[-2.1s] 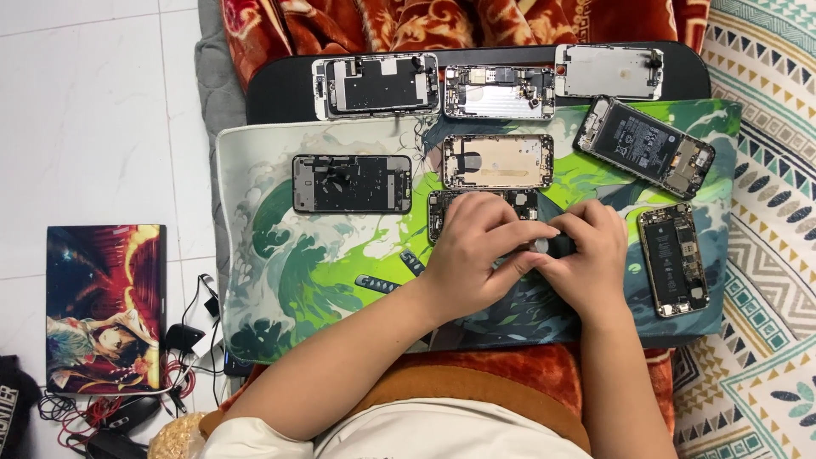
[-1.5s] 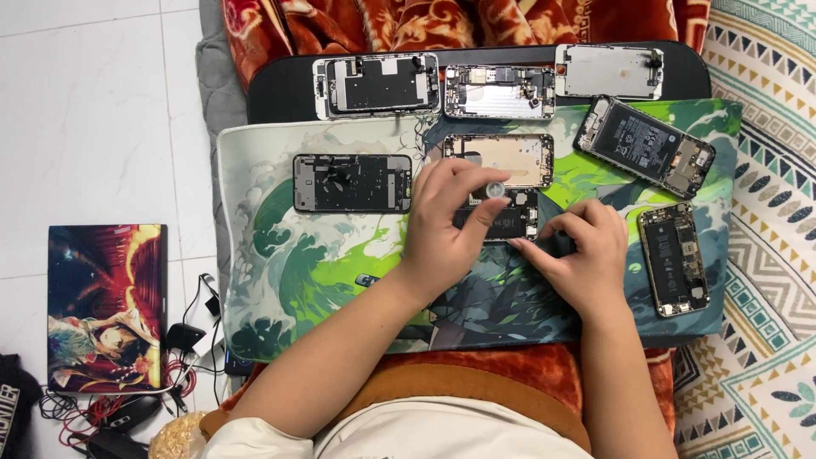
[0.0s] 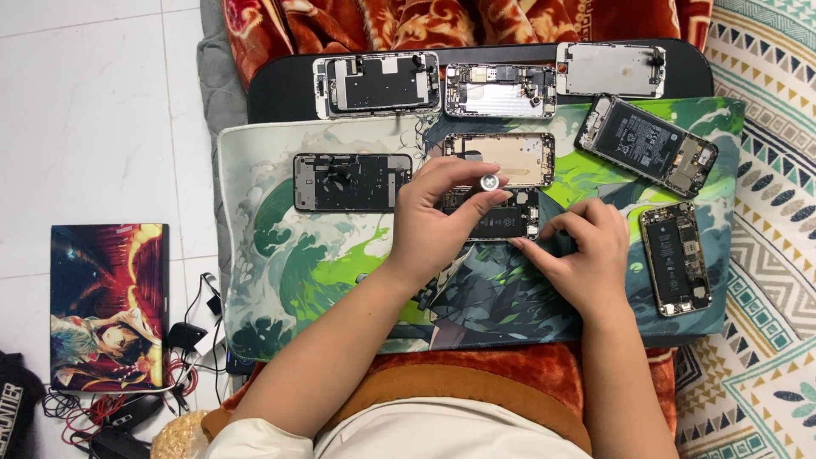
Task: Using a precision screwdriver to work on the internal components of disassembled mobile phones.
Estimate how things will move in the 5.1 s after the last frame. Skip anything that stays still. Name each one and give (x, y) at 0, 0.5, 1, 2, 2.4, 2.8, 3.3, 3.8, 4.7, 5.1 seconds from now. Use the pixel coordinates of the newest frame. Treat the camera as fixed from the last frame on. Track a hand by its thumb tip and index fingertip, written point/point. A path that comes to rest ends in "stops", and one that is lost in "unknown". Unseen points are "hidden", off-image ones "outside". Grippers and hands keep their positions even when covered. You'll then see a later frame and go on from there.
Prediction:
left hand: (506, 193)/(496, 167) (497, 202)/(504, 182) (498, 196)/(498, 173) (500, 188)/(499, 163) (502, 189)/(503, 163) (503, 191)/(505, 165) (505, 191)/(507, 165) (505, 190)/(508, 166) (513, 202)/(507, 183) (518, 190)/(507, 175)

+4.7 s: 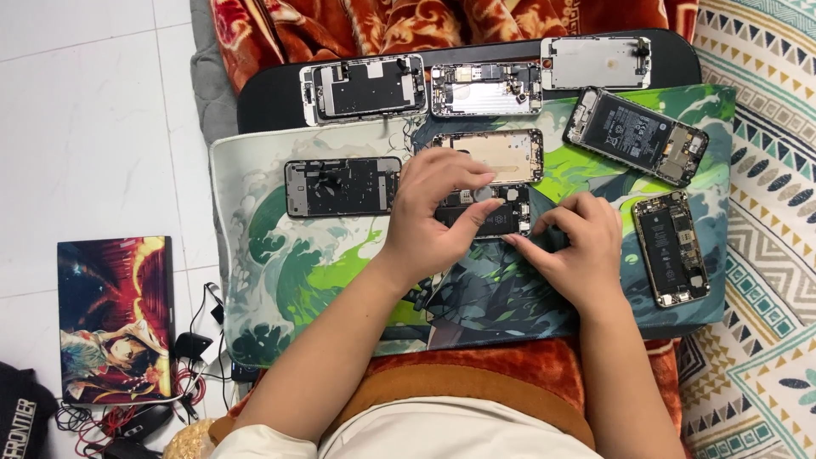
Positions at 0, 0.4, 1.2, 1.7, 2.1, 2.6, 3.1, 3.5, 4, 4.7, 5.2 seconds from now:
gray precision screwdriver: (482, 193) (487, 181) (484, 181) (485, 179) (485, 173) (489, 179) (494, 180) hidden hidden hidden hidden
left hand: (500, 199)/(493, 180) (504, 187)/(493, 173) (503, 191)/(488, 176) (500, 185)/(495, 168) (494, 177)/(503, 165) (508, 182)/(518, 167) (512, 183)/(519, 166) (518, 185)/(520, 183) (506, 178)/(523, 175) (513, 179)/(520, 173) (504, 177)/(530, 174)

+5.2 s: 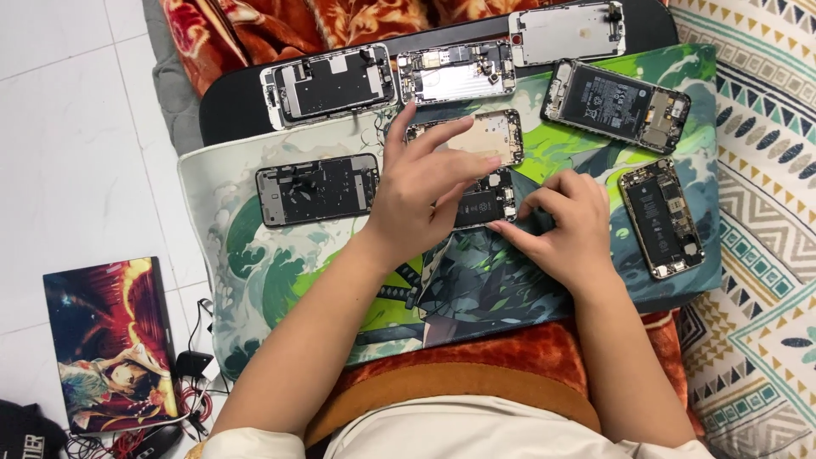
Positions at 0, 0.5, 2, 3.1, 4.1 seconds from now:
gray precision screwdriver: hidden (407, 136) (437, 170) hidden hidden
left hand: (476, 167)/(501, 162) (389, 119)/(372, 85) (455, 158)/(453, 143) (465, 171)/(500, 164) (474, 175)/(482, 174)

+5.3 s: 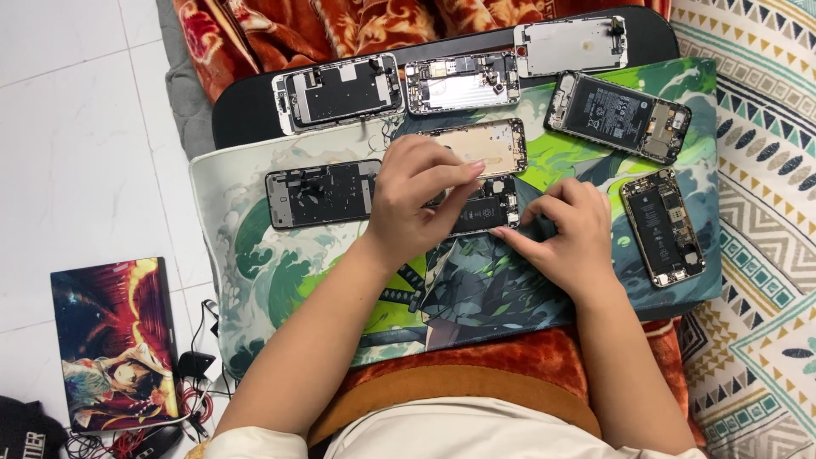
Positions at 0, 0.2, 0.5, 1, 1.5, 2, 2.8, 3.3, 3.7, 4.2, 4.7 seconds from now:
left hand: (474, 173)/(486, 167) (471, 170)/(484, 163) (476, 168)/(486, 160) (477, 169)/(500, 157) (485, 171)/(486, 161) (485, 169)/(491, 150) (402, 128)/(386, 100) (476, 167)/(477, 151) (479, 163)/(481, 147) (480, 164)/(485, 147) (484, 165)/(489, 148)

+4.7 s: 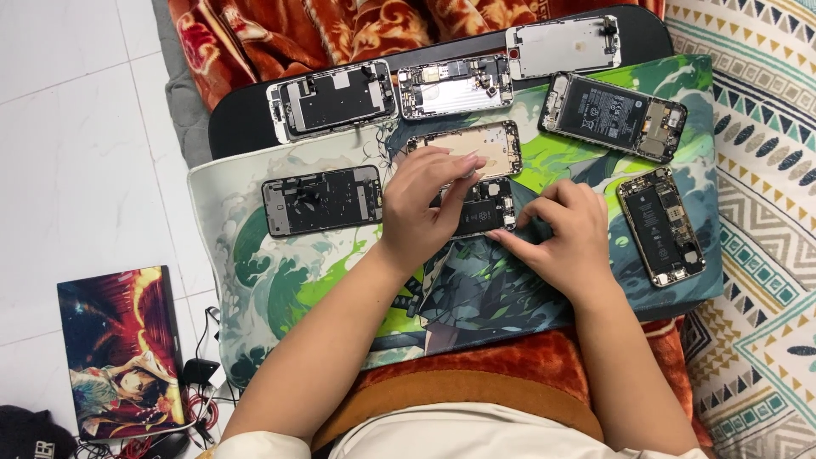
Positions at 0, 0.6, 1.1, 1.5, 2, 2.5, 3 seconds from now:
left hand: (477, 171)/(481, 154) (475, 170)/(480, 155) (491, 178)/(503, 175) (496, 181)/(506, 184) (508, 182)/(503, 180) (497, 184)/(503, 176) (499, 175)/(505, 171)

